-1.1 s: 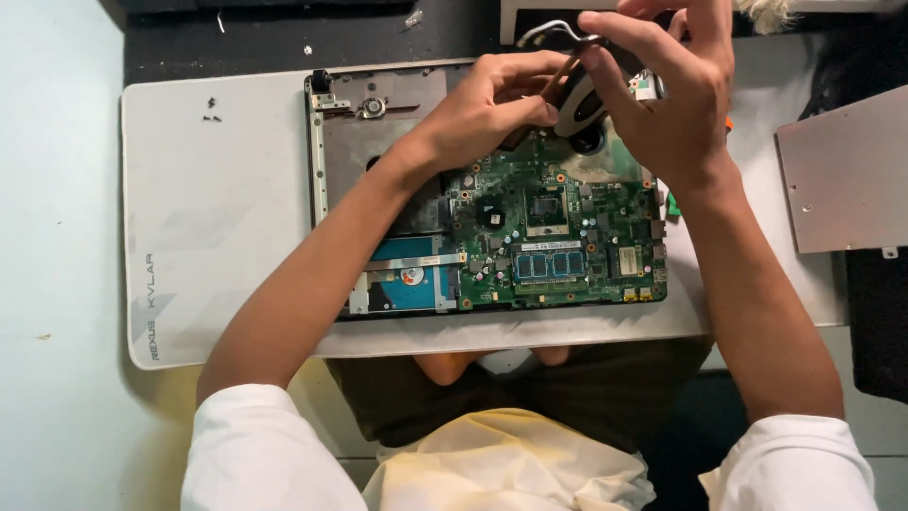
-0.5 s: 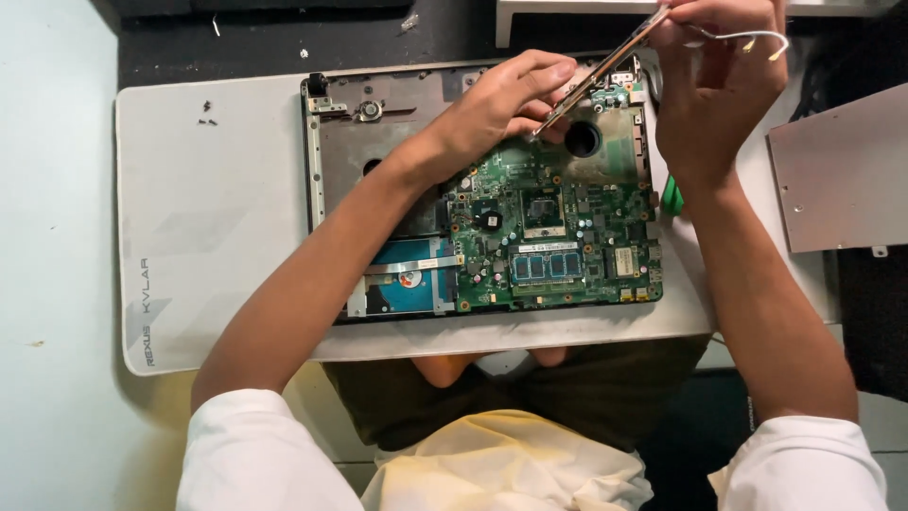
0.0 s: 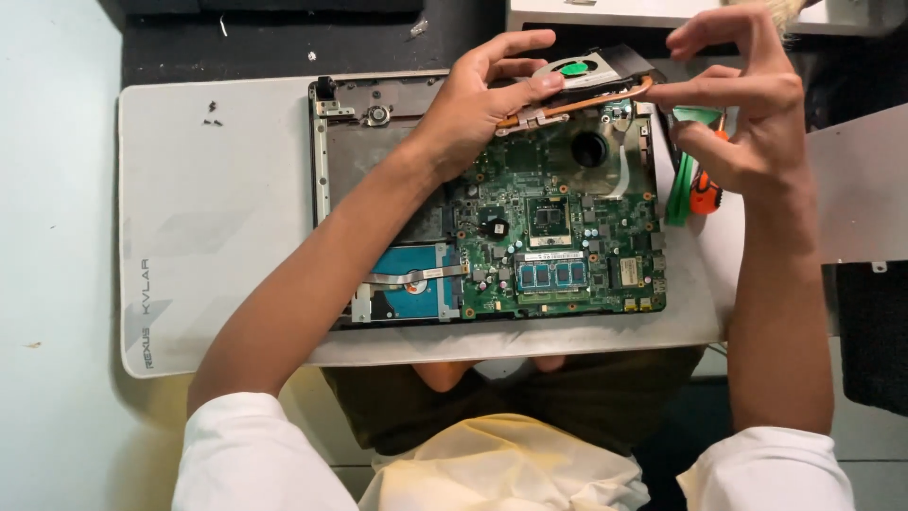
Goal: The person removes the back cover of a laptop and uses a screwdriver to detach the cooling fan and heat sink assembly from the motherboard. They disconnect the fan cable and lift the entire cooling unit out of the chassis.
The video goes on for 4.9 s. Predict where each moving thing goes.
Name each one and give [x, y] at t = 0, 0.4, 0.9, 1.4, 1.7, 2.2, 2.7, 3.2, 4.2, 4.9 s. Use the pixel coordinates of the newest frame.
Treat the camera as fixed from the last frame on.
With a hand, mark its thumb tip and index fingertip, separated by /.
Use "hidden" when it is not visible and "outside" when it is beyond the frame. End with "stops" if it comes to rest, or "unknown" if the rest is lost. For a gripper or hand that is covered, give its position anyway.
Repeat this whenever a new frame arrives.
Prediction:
cooling fan with copper heat sink: [579, 85] [587, 93] [596, 97] [587, 102] [589, 107] [577, 108] [584, 107] [581, 106] [571, 99] [578, 92]
thin black cable: hidden hidden [607, 115] [607, 115] [595, 137] [625, 124] hidden hidden [575, 85] [575, 63]
left hand: [556, 81]/[556, 38] [561, 87]/[563, 42] [574, 105]/[579, 69] [569, 105]/[563, 82] [571, 114]/[565, 94] [563, 105]/[556, 87] [566, 96]/[560, 74] [564, 89]/[551, 83] [532, 141]/[548, 91] [547, 141]/[559, 91]
right hand: [688, 127]/[652, 87] [625, 159]/[652, 183] [635, 129]/[631, 125] [636, 135]/[643, 112] [619, 131]/[620, 130] [598, 120]/[618, 124] [586, 149]/[596, 158] [579, 152]/[573, 155] [616, 50]/[615, 55] [573, 114]/[577, 109]

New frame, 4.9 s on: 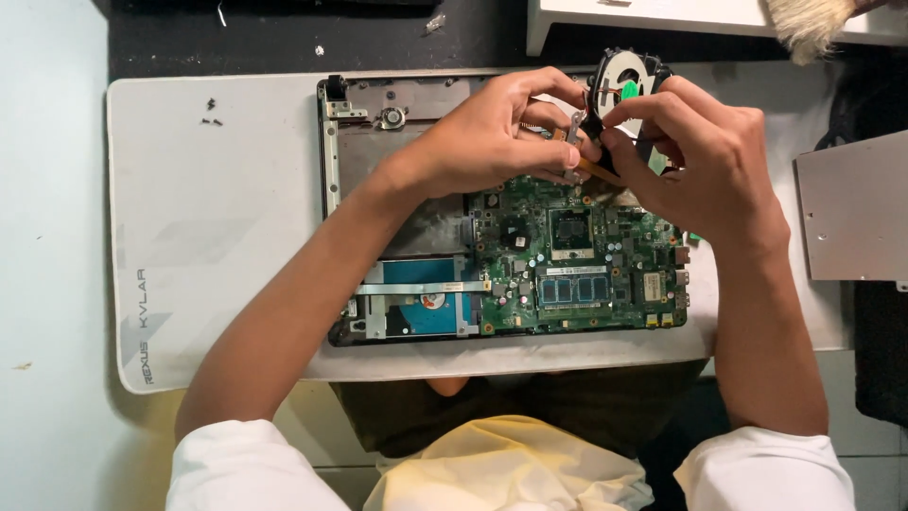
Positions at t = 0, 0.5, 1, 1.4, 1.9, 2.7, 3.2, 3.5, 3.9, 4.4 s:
cooling fan with copper heat sink: [619, 108] [622, 124] [607, 106] [600, 109] [603, 109] [609, 70] [625, 63] [631, 63] [640, 64] [644, 69]
thin black cable: [620, 79] [620, 62] [676, 39] [698, 13] [697, 39] [714, 65] [667, 195] stops
left hand: [584, 160]/[595, 105] [596, 188]/[619, 120] [555, 113]/[574, 82] [572, 111]/[568, 81] [571, 109]/[571, 83] [563, 74]/[559, 52] [567, 74]/[562, 29] [545, 40]/[564, 47] [527, 21]/[538, 43] [488, 17]/[529, 26]
right hand: [606, 128]/[612, 123] [630, 89]/[631, 95] [717, 51]/[709, 75] [746, 24]/[735, 39] [717, 44]/[709, 41] [741, 66]/[737, 87] [657, 108]/[659, 71] [664, 108]/[675, 99] [670, 104]/[679, 84] [670, 105]/[685, 89]

